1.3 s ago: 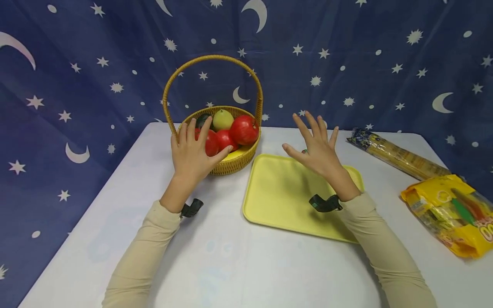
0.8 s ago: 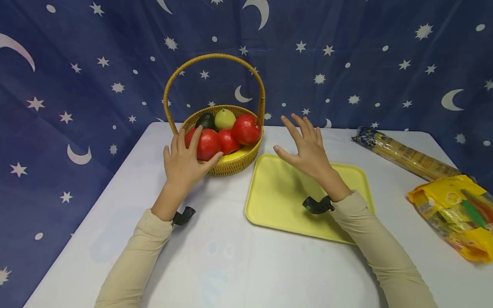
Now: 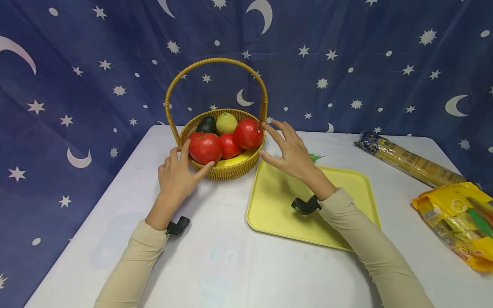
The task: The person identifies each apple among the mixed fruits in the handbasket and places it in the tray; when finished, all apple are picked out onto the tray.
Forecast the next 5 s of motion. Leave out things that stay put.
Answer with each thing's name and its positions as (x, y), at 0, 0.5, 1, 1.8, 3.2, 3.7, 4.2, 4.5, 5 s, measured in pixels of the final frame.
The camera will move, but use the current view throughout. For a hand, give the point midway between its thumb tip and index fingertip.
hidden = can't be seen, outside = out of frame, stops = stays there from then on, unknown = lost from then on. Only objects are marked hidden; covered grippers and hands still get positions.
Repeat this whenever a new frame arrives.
right hand: (261, 139) (255, 137) (249, 136) (246, 133) (245, 134) (245, 134) (244, 136) stops

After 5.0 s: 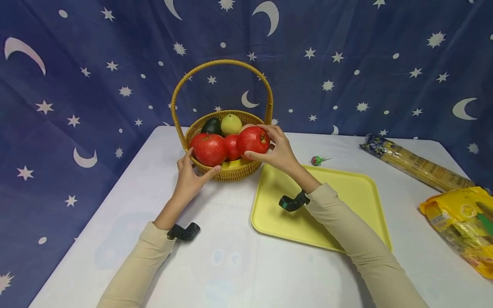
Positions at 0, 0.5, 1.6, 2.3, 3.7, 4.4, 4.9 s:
red apple: (253, 142) (260, 145) (275, 153) (280, 156) (280, 167) stops
right hand: (251, 140) (258, 142) (274, 148) (277, 150) (273, 162) (274, 161) (277, 160)

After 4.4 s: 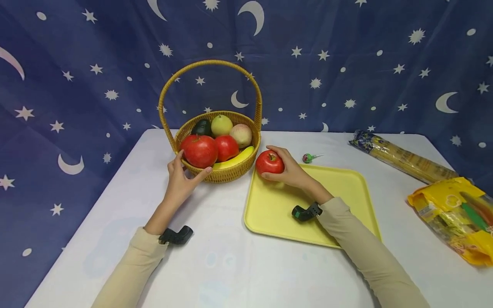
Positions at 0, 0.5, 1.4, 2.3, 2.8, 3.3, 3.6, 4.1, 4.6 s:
right hand: (265, 161) (268, 159) (270, 153) (270, 149) (268, 149) (259, 153) (253, 153) (239, 155) (221, 160)

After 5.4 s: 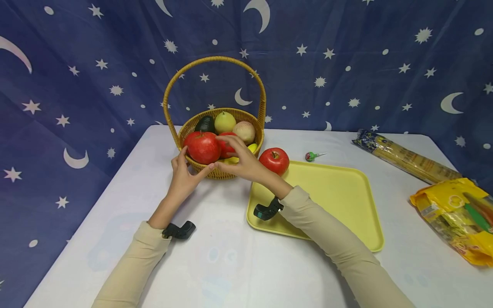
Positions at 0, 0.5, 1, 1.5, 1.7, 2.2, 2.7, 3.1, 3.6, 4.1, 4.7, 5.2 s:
large red apple: (204, 148) (204, 148) (204, 148) (205, 148) (205, 148) (205, 147) (208, 148) (210, 148) (212, 148) (213, 148) stops
right hand: (215, 151) (209, 145) (204, 144) (205, 146) (205, 146) (206, 145) (208, 144) (208, 144) (208, 145) (209, 144) (210, 143) (213, 143)

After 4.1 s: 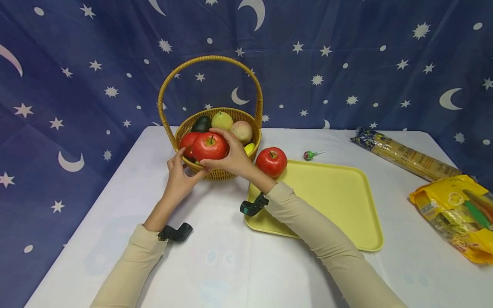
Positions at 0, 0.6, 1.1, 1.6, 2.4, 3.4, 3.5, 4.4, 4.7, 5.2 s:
large red apple: (210, 148) (210, 148) (213, 147) (218, 143) (228, 144) (253, 137) (256, 136) (276, 140) (281, 139) (292, 136)
right hand: (205, 145) (207, 144) (210, 143) (215, 139) (225, 139) (252, 132) (256, 132) (275, 134) (282, 133) (292, 130)

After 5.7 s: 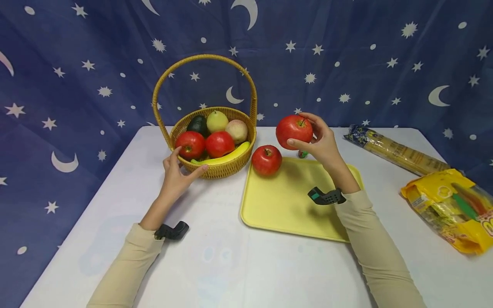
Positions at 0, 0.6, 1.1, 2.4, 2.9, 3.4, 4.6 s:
large red apple: (294, 133) (299, 136) (302, 140) (299, 158) (297, 163) stops
right hand: (294, 126) (299, 130) (301, 134) (297, 152) (295, 160) (296, 158) (305, 147)

